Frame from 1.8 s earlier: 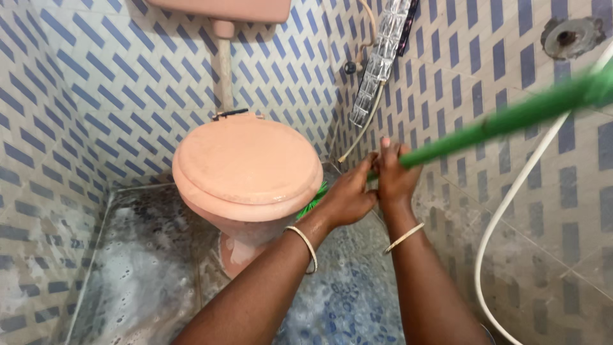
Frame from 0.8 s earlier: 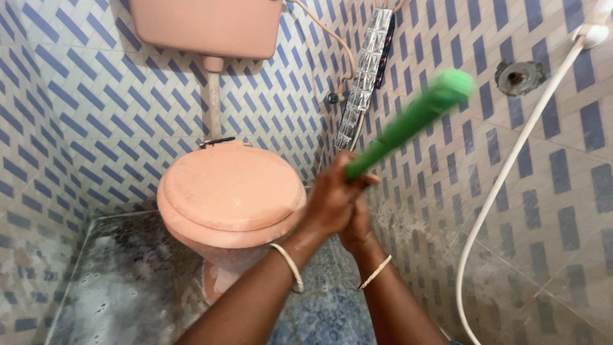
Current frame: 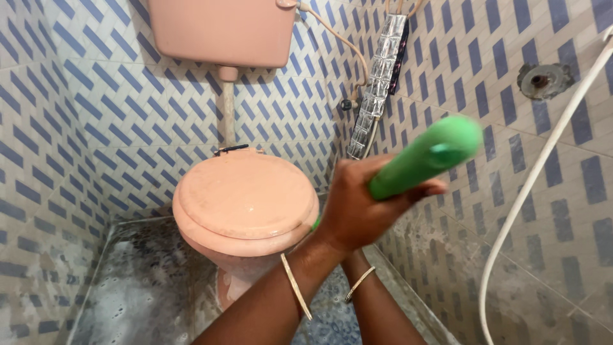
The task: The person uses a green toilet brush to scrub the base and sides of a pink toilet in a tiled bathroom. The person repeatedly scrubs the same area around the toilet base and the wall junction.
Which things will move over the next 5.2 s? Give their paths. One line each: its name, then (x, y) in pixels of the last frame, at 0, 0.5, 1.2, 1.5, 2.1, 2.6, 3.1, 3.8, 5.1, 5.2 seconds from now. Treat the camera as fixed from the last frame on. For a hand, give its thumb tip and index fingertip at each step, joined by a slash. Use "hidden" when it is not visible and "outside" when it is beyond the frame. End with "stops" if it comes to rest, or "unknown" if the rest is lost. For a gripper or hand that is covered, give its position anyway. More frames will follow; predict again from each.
green long-handled toilet brush: (388, 182) (328, 147) (342, 151) (367, 157) (429, 176) (397, 151) (389, 164) (371, 140) (62, 197) (47, 202)
left hand: (442, 186)/(426, 180) (330, 155)/(340, 146) (351, 161)/(348, 156) (373, 171)/(371, 150) (433, 197)/(429, 182) (404, 168)/(399, 158) (386, 174)/(378, 152) (382, 162)/(369, 124) outside outside
right hand: (346, 203)/(325, 191) (315, 196)/(322, 182) (328, 195)/(329, 188) (345, 180)/(341, 180) (347, 214)/(353, 200) (333, 204)/(344, 185) (341, 188)/(354, 175) (331, 173)/(338, 161) (79, 208)/(87, 218) (72, 212)/(83, 226)

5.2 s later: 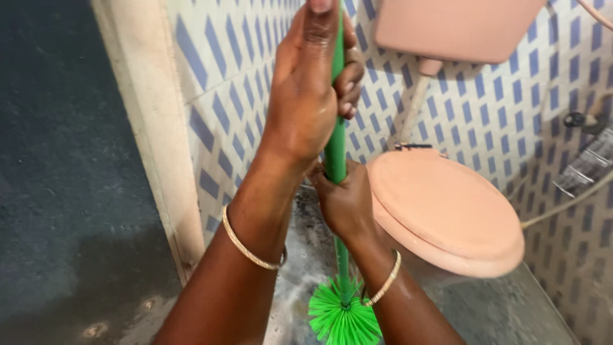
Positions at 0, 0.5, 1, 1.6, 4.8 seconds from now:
green long-handled toilet brush: (335, 158) (405, 134) (356, 121) (353, 104) (311, 156)
left hand: (314, 9)/(349, 48) (410, 146)/(407, 145) (360, 136)/(352, 124) (360, 118)/(349, 113) (345, 57)/(349, 55)
right hand: (312, 169)/(316, 184) (355, 160)/(358, 148) (341, 143)/(336, 145) (313, 164)/(317, 152) (287, 144)/(290, 163)

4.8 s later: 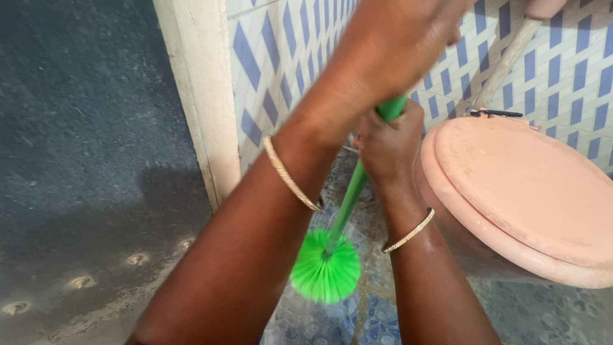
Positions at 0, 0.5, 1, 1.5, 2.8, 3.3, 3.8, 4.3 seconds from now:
green long-handled toilet brush: (388, 110) (376, 119) (350, 109) (382, 141) (357, 115) (364, 129) (402, 66) (329, 117)
left hand: outside outside outside outside outside outside (416, 73)/(412, 79) outside
right hand: (360, 93)/(360, 116) (350, 113)/(346, 128) (319, 130)/(319, 142) (353, 128)/(349, 131) (328, 140)/(331, 147) (337, 132)/(340, 137) (355, 146)/(375, 121) (293, 147)/(307, 170)

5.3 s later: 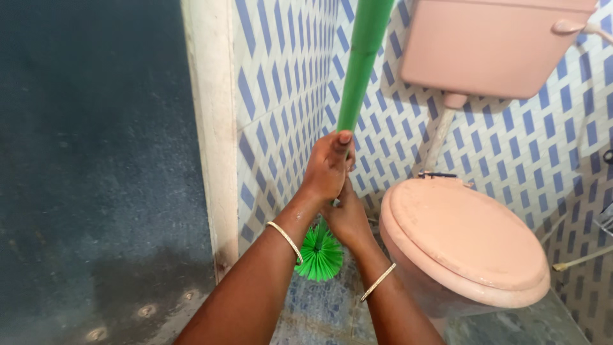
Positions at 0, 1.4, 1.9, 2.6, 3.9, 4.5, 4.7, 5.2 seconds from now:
green long-handled toilet brush: (347, 123) (328, 199) (305, 203) (320, 201) (284, 206) (356, 215) (367, 213) (331, 197)
left hand: (343, 136)/(349, 158) (372, 78)/(377, 117) (328, 57)/(332, 100) (375, 82)/(380, 75) (307, 53)/(326, 75) (433, 176)/(431, 165) (431, 167)/(431, 150) (336, 67)/(350, 94)
right hand: (320, 201)/(334, 168) (302, 221)/(304, 229) (284, 229)/(288, 240) (303, 227)/(298, 226) (260, 242)/(274, 254) (336, 214)/(341, 213) (348, 213)/(357, 206) (306, 233)/(329, 248)

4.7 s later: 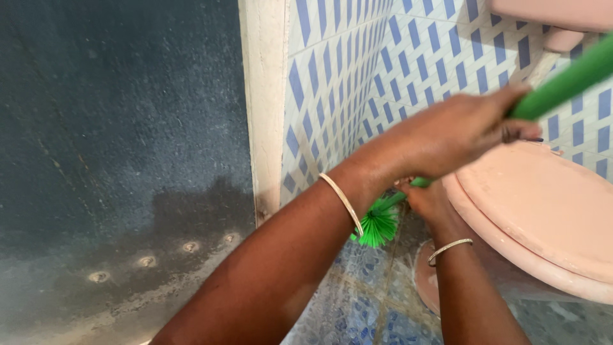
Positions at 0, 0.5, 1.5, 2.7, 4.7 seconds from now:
green long-handled toilet brush: (421, 182) (392, 155) (425, 164) (359, 159) (366, 167)
left hand: (534, 129)/(531, 112) outside/(444, 23) (547, 121)/(542, 65) outside/(435, 23) outside/(431, 19)
right hand: (394, 181)/(406, 176) (353, 193)/(375, 213) (388, 176)/(390, 181) (321, 196)/(337, 210) (332, 218)/(345, 216)

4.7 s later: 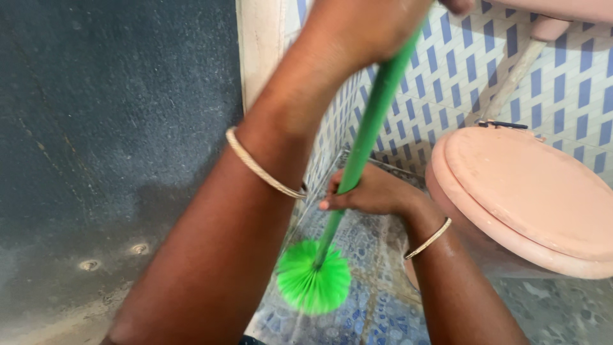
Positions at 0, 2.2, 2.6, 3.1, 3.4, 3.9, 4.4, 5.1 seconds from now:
green long-handled toilet brush: (358, 158) (396, 155) (426, 161) (354, 172) (334, 167) (396, 150) (534, 30) (468, 148)
left hand: outside/(431, 9) (535, 16)/(529, 31) (552, 38)/(544, 39) unknown
right hand: (322, 209)/(335, 207) (362, 177)/(373, 180) (388, 185)/(402, 186) (330, 235)/(341, 244) (298, 231)/(316, 237) (376, 152)/(385, 147) (392, 123)/(400, 112) (392, 148)/(395, 130)

